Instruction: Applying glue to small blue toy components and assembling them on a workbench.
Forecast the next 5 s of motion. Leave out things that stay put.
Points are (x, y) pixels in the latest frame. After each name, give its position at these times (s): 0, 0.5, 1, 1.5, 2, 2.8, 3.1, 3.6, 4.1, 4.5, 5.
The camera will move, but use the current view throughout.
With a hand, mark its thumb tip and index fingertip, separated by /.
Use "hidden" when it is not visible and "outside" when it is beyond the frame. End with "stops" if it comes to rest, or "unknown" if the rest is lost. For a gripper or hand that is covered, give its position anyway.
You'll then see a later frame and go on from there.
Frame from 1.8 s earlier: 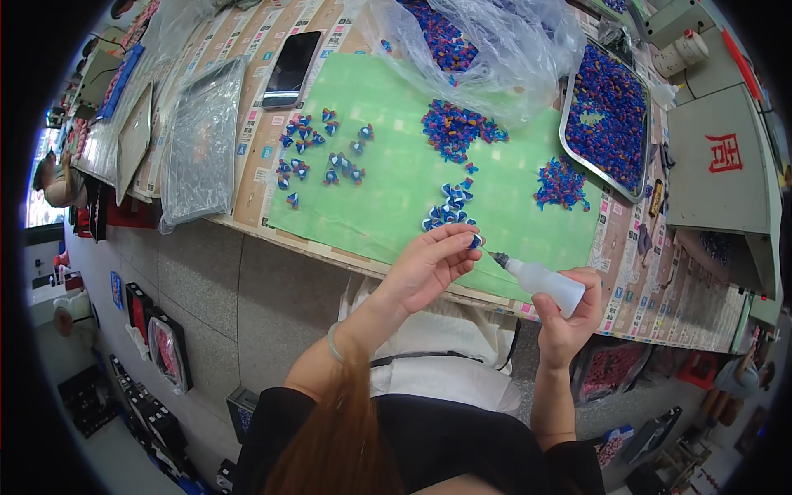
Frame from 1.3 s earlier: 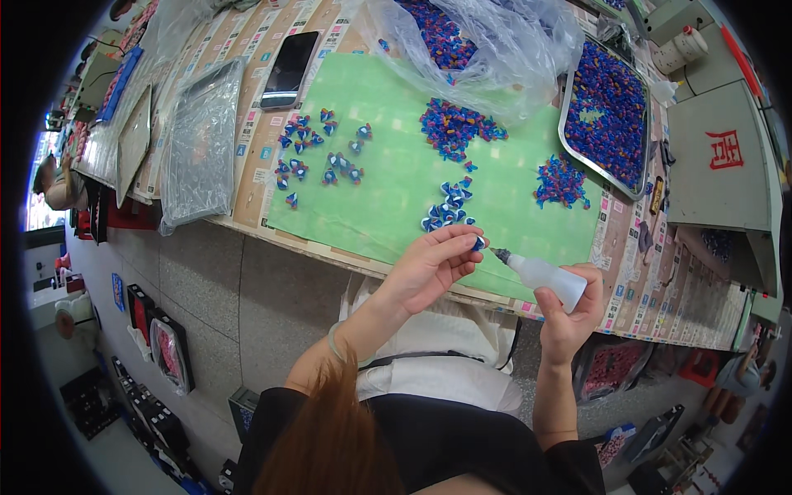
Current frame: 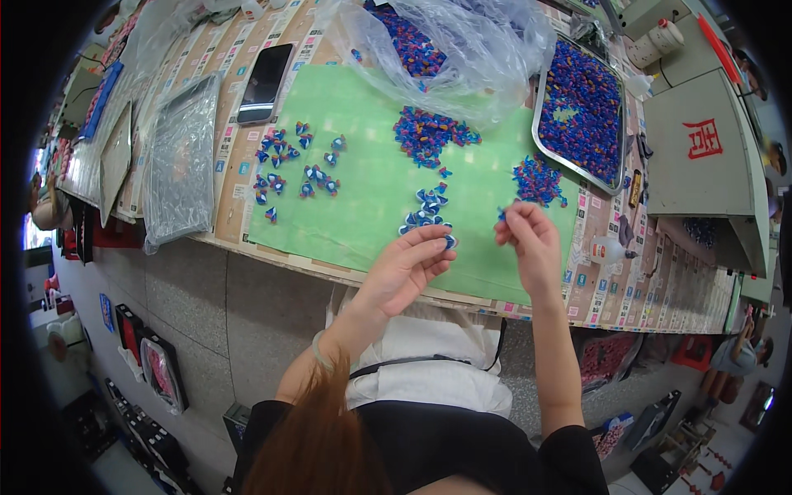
blue and white toy cone: (449, 241) (467, 246) (463, 253) (479, 254) (481, 258) (481, 269) (489, 276) (487, 284) (491, 283) (488, 275) (484, 267)
small blue and red toy piece: (502, 215) (473, 251) (470, 252) (483, 260) (485, 264) (491, 274) (496, 282) (492, 291) (497, 290) (496, 280) (490, 274)
left hand: (438, 242)/(445, 230) (459, 252)/(464, 237) (463, 262)/(469, 242) (471, 266)/(479, 242) (469, 269)/(482, 249) (471, 268)/(481, 257) (475, 281)/(484, 265) (475, 289)/(485, 277) (480, 286)/(488, 275) (474, 278)/(483, 264) (470, 268)/(482, 253)
right hand: (512, 215)/(508, 214) (480, 252)/(476, 247) (482, 253)/(477, 254) (495, 264)/(491, 255) (493, 271)/(492, 260) (554, 285)/(561, 269) (495, 291)/(501, 279) (490, 297)/(495, 288) (492, 296)/(498, 289) (515, 293)/(543, 271) (604, 254)/(616, 246)

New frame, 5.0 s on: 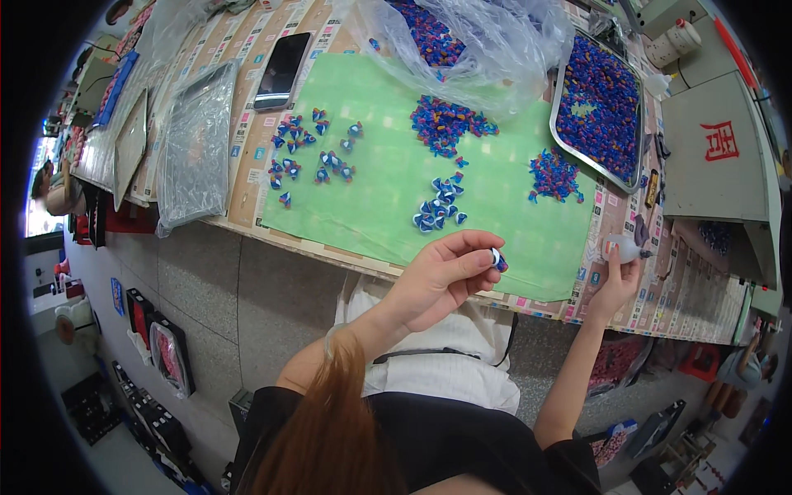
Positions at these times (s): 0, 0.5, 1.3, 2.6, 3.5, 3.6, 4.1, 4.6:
white glue bottle: (622, 250) (564, 281) (554, 280) (617, 244) stops
blue and white toy cone: (496, 257) (478, 241) (478, 248) (438, 217) (486, 235) (486, 238) (483, 240) (493, 246)
small blue and red toy piece: (502, 265) (487, 243) (486, 252) hidden hidden hidden hidden hidden
small blue and red toy piece: hidden hidden hidden (485, 165) (484, 242) (483, 244) (479, 244) (488, 247)
left hand: (482, 258)/(494, 243) (467, 234)/(477, 227) (469, 240)/(477, 236) (422, 215)/(429, 206) (472, 242)/(477, 229) (469, 244)/(475, 232) (470, 251)/(476, 235) (475, 253)/(487, 236)
right hand: (618, 252)/(630, 244) (563, 295)/(580, 270) (552, 287)/(568, 278) (492, 171)/(491, 158) (496, 245)/(497, 243) (494, 248)/(496, 245) (493, 246)/(495, 248) (507, 248)/(509, 243)

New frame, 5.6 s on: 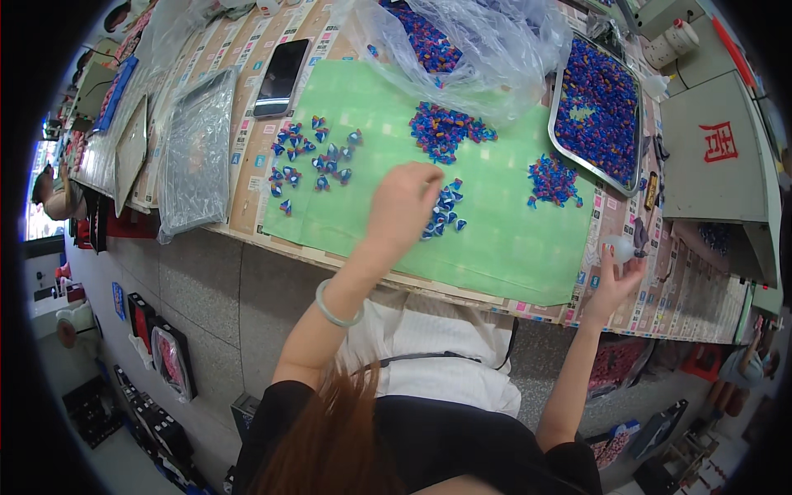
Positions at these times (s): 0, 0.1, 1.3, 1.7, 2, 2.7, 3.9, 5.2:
white glue bottle: (620, 249) (621, 251) (552, 293) (549, 289) (578, 284) (620, 253) stops
blue and white toy cone: hidden hidden (476, 243) (478, 246) (480, 245) (466, 231) (483, 246) (495, 259)
small blue and red toy piece: (531, 202) (531, 202) (531, 202) (531, 202) (531, 202) (531, 202) (489, 250) (498, 266)
left hand: (438, 187)/(438, 179) (452, 194)/(452, 188) (464, 243)/(475, 230) (466, 245)/(476, 232) (466, 246)/(478, 231) (454, 233)/(462, 221) (477, 251)/(483, 236) (486, 268)/(494, 246)
right hand: (618, 252)/(636, 252) (614, 248)/(628, 246) (534, 311)/(571, 287) (534, 305)/(567, 285) (575, 297)/(591, 281) (570, 229)/(570, 220) (500, 254)/(501, 247) (509, 268)/(506, 257)

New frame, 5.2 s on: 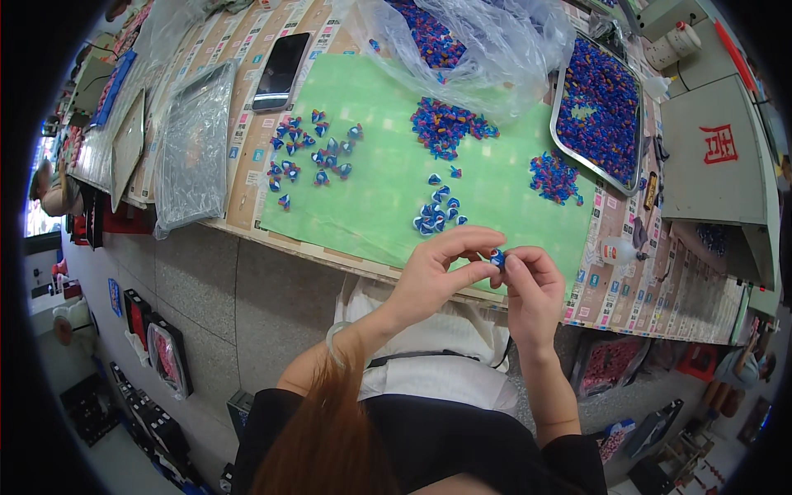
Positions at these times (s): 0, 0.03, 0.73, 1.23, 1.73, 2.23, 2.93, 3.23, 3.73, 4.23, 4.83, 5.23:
white glue bottle: (619, 251) (619, 251) (619, 251) (568, 265) (551, 277) (551, 275) (614, 251) stops
blue and white toy cone: (496, 256) (497, 258) (468, 241) (476, 238) (472, 243) (474, 244) (422, 210) (432, 218) (457, 222) (476, 236) (489, 239) (481, 253)
small blue and red toy piece: (500, 264) (501, 265) (492, 250) (487, 240) (481, 248) (483, 250) hidden hidden hidden hidden hidden hidden
small blue and red toy piece: (455, 172) (455, 172) (455, 172) (455, 172) (455, 172) (455, 172) (455, 172) (455, 172) (469, 233) (476, 243) (483, 245) (477, 261)
left hand: (487, 265)/(495, 243) (487, 265)/(496, 243) (463, 244)/(468, 231) (464, 234)/(473, 226) (463, 237)/(472, 232) (466, 239)/(476, 234) (410, 208)/(420, 200) (419, 214)/(428, 206) (446, 224)/(455, 213) (463, 242)/(470, 228) (469, 249)/(481, 233) (469, 249)/(480, 238)
right hand: (510, 265)/(508, 254) (511, 265)/(508, 254) (611, 264)/(637, 268) (566, 276)/(578, 258) (546, 288)/(568, 274) (547, 284)/(566, 272) (622, 260)/(638, 261) (483, 187)/(479, 177) (484, 232)/(479, 225) (488, 242)/(488, 243) (492, 249)/(494, 246) (500, 252)/(495, 250)

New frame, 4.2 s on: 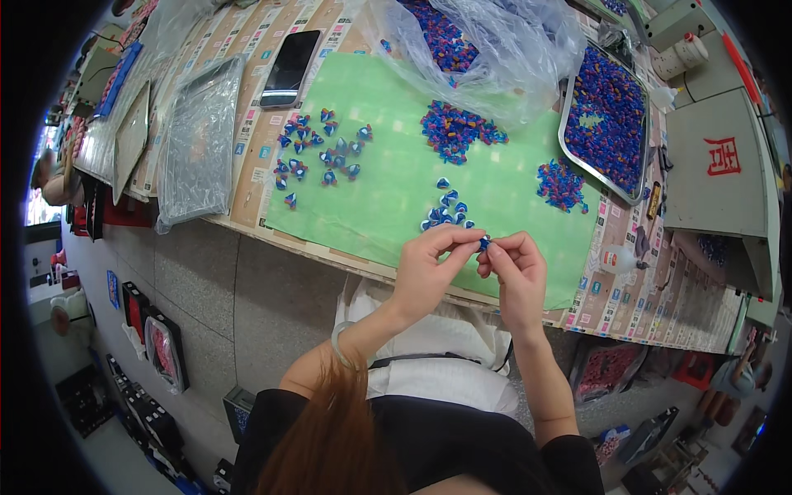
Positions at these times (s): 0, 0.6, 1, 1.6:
blue and white toy cone: (484, 241) (496, 245) (488, 259) hidden
small blue and red toy piece: (484, 249) (491, 251) (484, 266) hidden
left hand: (470, 247)/(478, 233) (476, 254)/(489, 238) (477, 255)/(488, 243) (374, 175)/(372, 168)
right hand: (495, 248)/(495, 248) (499, 254)/(501, 252) (507, 258)/(502, 256) (608, 283)/(621, 278)

